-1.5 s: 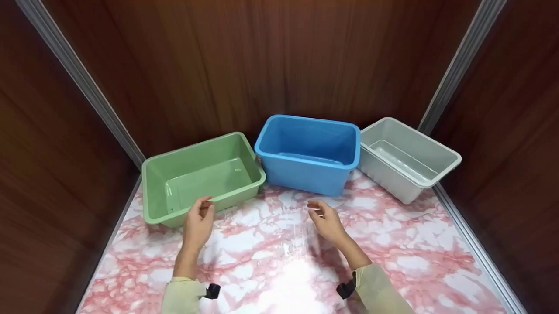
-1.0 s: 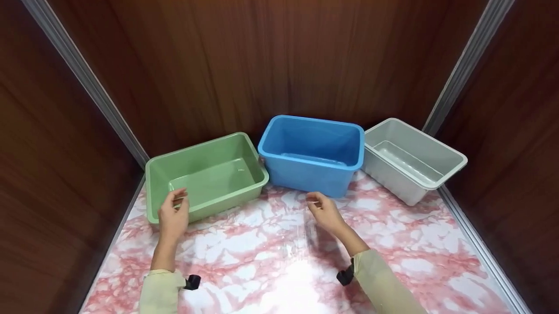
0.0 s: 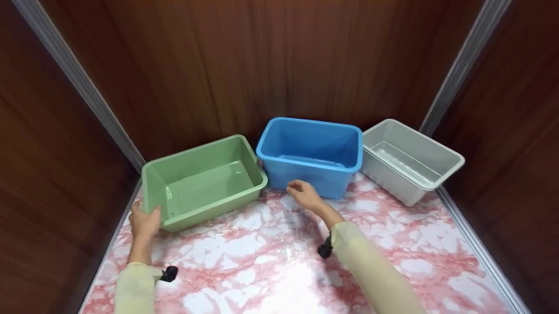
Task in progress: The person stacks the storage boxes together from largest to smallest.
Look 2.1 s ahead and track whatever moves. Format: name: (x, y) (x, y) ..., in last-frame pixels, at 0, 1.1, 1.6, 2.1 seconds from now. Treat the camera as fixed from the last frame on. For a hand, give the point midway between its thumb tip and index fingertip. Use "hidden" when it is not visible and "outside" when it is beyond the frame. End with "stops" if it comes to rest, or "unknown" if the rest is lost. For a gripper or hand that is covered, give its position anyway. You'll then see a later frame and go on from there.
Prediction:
left hand: (154, 200) (164, 206) (166, 214) (163, 212)
right hand: (292, 185) (268, 177) (264, 176) (263, 177)

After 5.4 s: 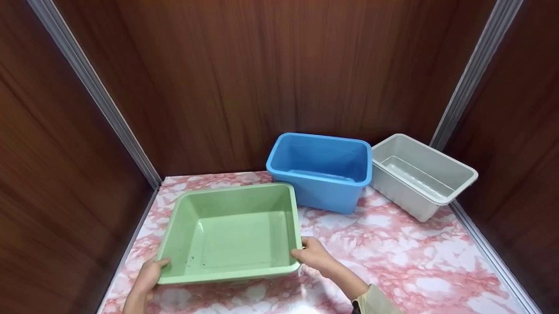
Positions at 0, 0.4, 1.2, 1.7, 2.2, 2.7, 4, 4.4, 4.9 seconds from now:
green plastic tub: (231, 233) (242, 235) (260, 238) (272, 240) (288, 241) (301, 244) (316, 245) stops
left hand: (175, 254) (185, 255) (202, 248) (213, 249) (229, 249) (241, 249) (255, 249) stops
right hand: (296, 249) (309, 246) (331, 241) (343, 245) (359, 249) (375, 252) (390, 255) stops

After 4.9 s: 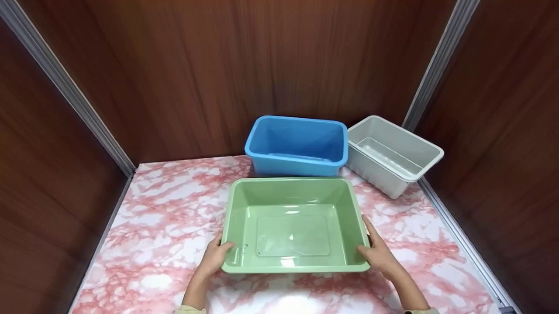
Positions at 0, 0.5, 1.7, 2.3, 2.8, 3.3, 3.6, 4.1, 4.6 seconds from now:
right hand: (365, 228) (364, 227) (360, 223) (361, 198) (347, 165) (349, 151) stops

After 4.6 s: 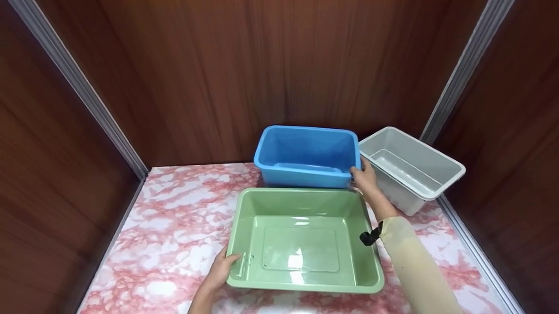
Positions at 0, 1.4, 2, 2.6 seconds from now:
left hand: (243, 244) (240, 244) (240, 236) (245, 171)

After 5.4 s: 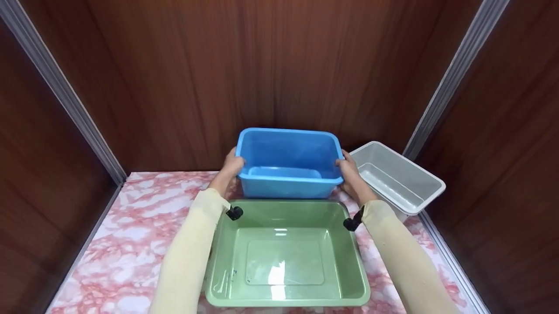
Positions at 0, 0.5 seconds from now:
left hand: (245, 152) (244, 139)
right hand: (341, 154) (350, 143)

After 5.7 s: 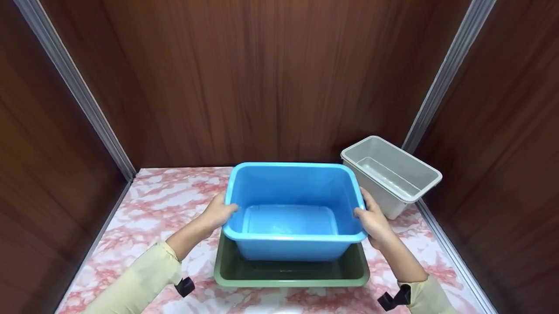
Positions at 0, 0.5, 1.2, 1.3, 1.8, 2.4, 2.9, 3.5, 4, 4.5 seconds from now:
blue plastic tub: (294, 211) (295, 213) (295, 218) (296, 219) (295, 222) (295, 222) (295, 224) stops
left hand: (241, 196) (243, 200) (245, 204) (244, 204) (244, 209) (245, 208) (247, 210) stops
right hand: (362, 197) (362, 200) (362, 205) (361, 205) (360, 207) (358, 207) (359, 212) stops

